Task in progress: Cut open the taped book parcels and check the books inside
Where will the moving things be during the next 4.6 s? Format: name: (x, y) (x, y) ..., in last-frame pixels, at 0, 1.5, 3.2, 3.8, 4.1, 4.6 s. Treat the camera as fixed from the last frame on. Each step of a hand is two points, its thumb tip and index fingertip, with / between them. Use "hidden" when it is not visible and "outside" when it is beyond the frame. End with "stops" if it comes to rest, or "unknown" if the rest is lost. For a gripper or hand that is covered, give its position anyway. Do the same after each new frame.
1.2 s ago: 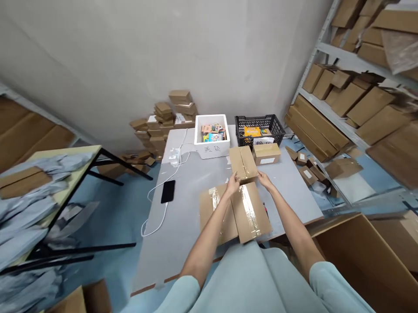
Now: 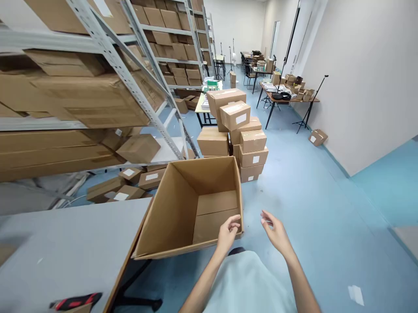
oblong taped cardboard parcel with a white label: (235, 115) (233, 110) outside outside hidden outside
left hand: (236, 229)/(240, 218) (232, 117)/(224, 117) outside unknown
right hand: (261, 218)/(259, 211) (244, 108)/(245, 111) outside/(163, 309) outside unknown

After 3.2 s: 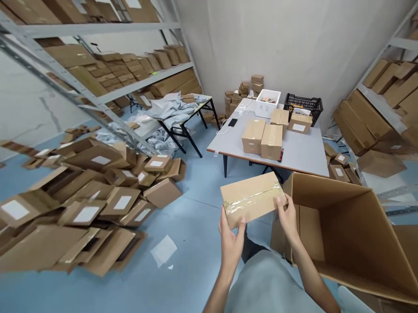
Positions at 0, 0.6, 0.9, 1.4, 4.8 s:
oblong taped cardboard parcel with a white label: (252, 198) (245, 142) (252, 126) (301, 129) (289, 144)
right hand: (278, 197)/(281, 193) (257, 139)/(266, 143) (262, 126)/(273, 134) (296, 135)/(302, 144) (292, 123)/(292, 128)

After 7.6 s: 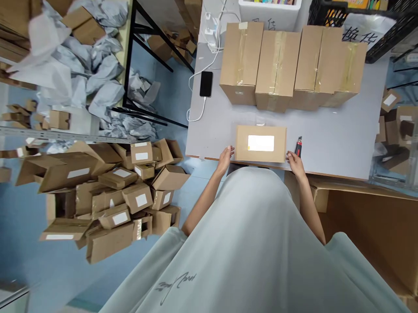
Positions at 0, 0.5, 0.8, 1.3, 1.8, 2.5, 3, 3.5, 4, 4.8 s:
left hand: (230, 144)/(234, 146) (227, 145)/(237, 150) (233, 141)/(235, 139) (232, 140)/(235, 141) (240, 155)/(241, 149) (234, 149)/(236, 146) (240, 157)/(240, 153) (235, 143)/(236, 144) (238, 159)/(237, 153) (238, 148)/(237, 143)
right hand: (286, 153)/(283, 151) (281, 160)/(281, 155) (287, 144)/(286, 142) (287, 143)/(284, 146) (278, 158)/(279, 153) (287, 152)/(285, 148) (280, 159)/(280, 158) (284, 149)/(284, 149) (281, 160)/(281, 153) unknown

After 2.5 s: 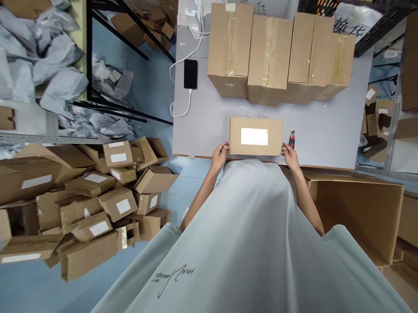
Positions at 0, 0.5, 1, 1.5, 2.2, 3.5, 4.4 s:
oblong taped cardboard parcel with a white label: (255, 136) (256, 135) (254, 142) (254, 142) (255, 137) (263, 134) (271, 133)
left hand: (227, 146)/(228, 143) (234, 155)/(234, 150) (228, 140)/(229, 141) (231, 156)/(230, 150) (232, 145)/(230, 140) (241, 138)/(240, 135) (248, 136)/(249, 140)
right hand: (281, 146)/(278, 143) (275, 154)/(275, 153) (279, 144)/(278, 145) (276, 155)/(275, 148) unknown

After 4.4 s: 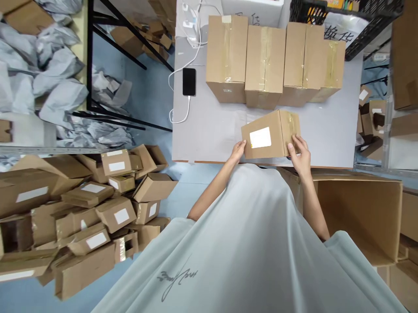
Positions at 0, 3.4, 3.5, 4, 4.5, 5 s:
oblong taped cardboard parcel with a white label: (270, 135) (249, 139) (251, 141) (263, 139) (260, 138) (258, 138)
red and black utility knife: hidden (278, 130) (282, 130) (296, 136) (264, 136) (250, 139)
left hand: (247, 139)/(249, 143) (224, 119)/(223, 124) (222, 121)/(224, 125) (243, 151)/(233, 135) (243, 146)/(242, 133) (241, 146)/(241, 132)
right hand: (290, 144)/(292, 136) (274, 128)/(277, 130) (279, 129)/(281, 130) (296, 136)/(295, 139) (263, 140)/(260, 132) (259, 141)/(243, 135)

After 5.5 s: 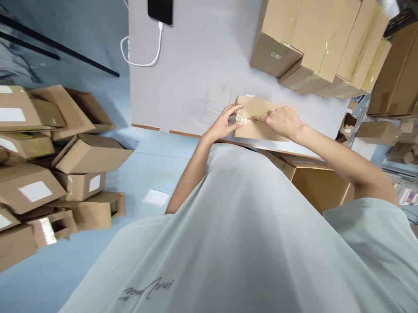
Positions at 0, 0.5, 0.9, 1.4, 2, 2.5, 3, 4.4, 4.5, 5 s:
oblong taped cardboard parcel with a white label: (265, 119) (262, 124) (246, 120) (276, 121) stops
red and black utility knife: (261, 118) (307, 136) (284, 133) (311, 122) (307, 122) (266, 131) (263, 130) (259, 131) (261, 140) (259, 147)
left hand: (244, 125)/(243, 107) (241, 122)/(239, 106) (212, 116)/(210, 100) (248, 128)/(247, 113) (256, 106)/(255, 102) (257, 106)/(256, 101) (260, 105)/(257, 102) (259, 103)/(255, 103) (260, 104)/(256, 104) (261, 100)/(253, 99)
right hand: (263, 119)/(253, 114) (302, 139)/(300, 132) (277, 130)/(277, 136) (303, 123)/(305, 130) (303, 125)/(310, 113) (267, 137)/(264, 119) (264, 137)/(264, 120) (262, 152)/(259, 130) (266, 157)/(262, 136) (268, 164)/(259, 145)

